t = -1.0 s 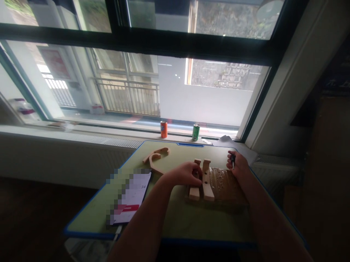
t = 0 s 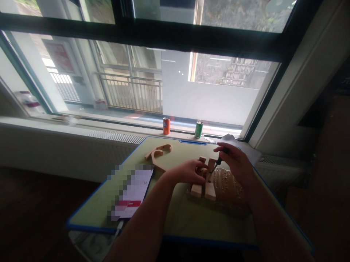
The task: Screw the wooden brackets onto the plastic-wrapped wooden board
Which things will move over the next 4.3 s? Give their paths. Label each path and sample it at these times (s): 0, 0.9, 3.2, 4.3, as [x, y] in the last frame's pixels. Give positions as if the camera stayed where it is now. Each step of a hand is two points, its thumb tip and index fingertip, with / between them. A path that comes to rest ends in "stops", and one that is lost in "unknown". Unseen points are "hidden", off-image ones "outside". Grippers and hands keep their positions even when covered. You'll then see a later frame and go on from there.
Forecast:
black-handled screwdriver: [218, 162] [216, 162] hidden [249, 179]
left hand: [205, 183]/[212, 172] [206, 183]/[212, 173] [189, 160]/[191, 159] [173, 159]/[163, 154]

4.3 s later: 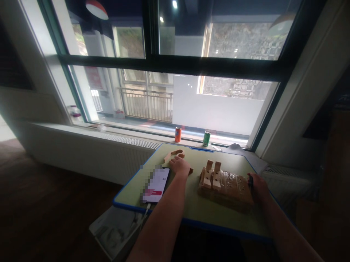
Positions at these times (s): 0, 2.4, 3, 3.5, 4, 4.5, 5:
curved wooden bracket: [176, 164] [184, 158] [184, 152] [198, 182] [198, 182] [190, 201] [204, 200]
left hand: [185, 162]/[177, 157] [191, 161]/[193, 156] [184, 155]/[185, 150] [194, 149]/[196, 152] [198, 151]/[200, 157] [191, 152]/[194, 158] [187, 154]/[191, 159]

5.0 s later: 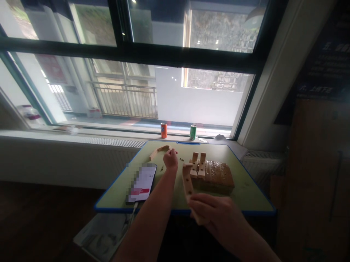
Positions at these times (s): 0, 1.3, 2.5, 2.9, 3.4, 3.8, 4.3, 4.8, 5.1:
black-handled screwdriver: hidden [226, 180] [229, 166] [227, 164] [228, 164] [226, 163] hidden hidden hidden
curved wooden bracket: [189, 190] [214, 169] stops
small dark screw: [182, 159] [182, 159] [189, 137] [216, 154] [216, 160] hidden hidden hidden hidden
left hand: [173, 149]/[177, 153] [178, 151]/[180, 156] [191, 137]/[190, 137] [217, 150]/[216, 151] [218, 161]/[214, 162] [216, 161]/[212, 162] [218, 163]/[214, 163] stops
right hand: [200, 212]/[187, 203] [220, 182]/[214, 173] [227, 162]/[226, 157] [224, 160]/[223, 157] [224, 160]/[223, 156] [222, 158]/[220, 156] [216, 161]/[214, 158] [217, 159]/[214, 160] [217, 159]/[215, 162]

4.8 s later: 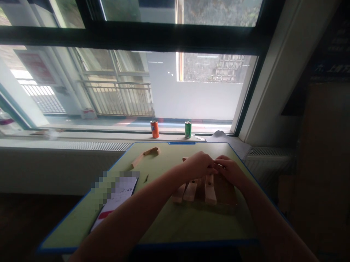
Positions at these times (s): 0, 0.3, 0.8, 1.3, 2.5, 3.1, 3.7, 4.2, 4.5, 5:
black-handled screwdriver: hidden hidden hidden [232, 161] [213, 156] [214, 156] [213, 157] [219, 156] [218, 157] [214, 158]
right hand: [215, 166]/[211, 167] [215, 165]/[212, 169] [215, 165]/[212, 168] [228, 156]/[222, 144] [212, 153]/[213, 152] [212, 151]/[213, 151] [211, 153]/[213, 152] [218, 151]/[222, 153] [213, 150]/[220, 152] [207, 150]/[215, 151]

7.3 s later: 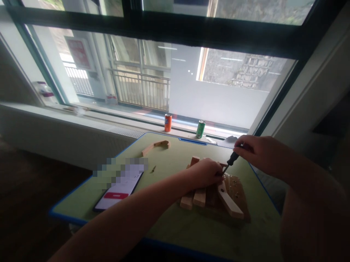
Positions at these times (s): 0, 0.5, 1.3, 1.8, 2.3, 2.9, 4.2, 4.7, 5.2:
left hand: [223, 179]/[219, 178] [224, 179]/[219, 178] [226, 175]/[223, 175] [226, 174]/[220, 177] [229, 171]/[222, 173] [228, 168]/[224, 174] [227, 169]/[222, 175] [226, 168]/[224, 174] [229, 172]/[223, 175]
right hand: [236, 149]/[236, 149] [230, 148]/[235, 147] [230, 147]/[246, 155] [235, 149]/[233, 149] [227, 150]/[241, 157] [231, 148]/[242, 154] [230, 149]/[232, 151] [228, 147]/[227, 150] [228, 148]/[247, 157]

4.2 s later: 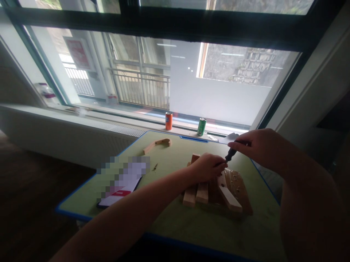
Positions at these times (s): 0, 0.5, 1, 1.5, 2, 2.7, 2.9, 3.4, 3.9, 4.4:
left hand: [228, 166]/[224, 172] [227, 164]/[226, 171] [230, 168]/[224, 171] [229, 165]/[223, 173] [229, 165]/[224, 173] [228, 167]/[223, 173] [229, 166]/[223, 169] [228, 162]/[225, 166] [230, 164]/[226, 163] [228, 161]/[225, 166]
right hand: [231, 146]/[233, 147] [229, 143]/[229, 146] [229, 145]/[249, 154] [229, 147]/[225, 145] [220, 144]/[230, 149] [227, 144]/[227, 146] [225, 145]/[229, 148] [227, 144]/[227, 146] [226, 141]/[234, 147] [232, 145]/[226, 139]

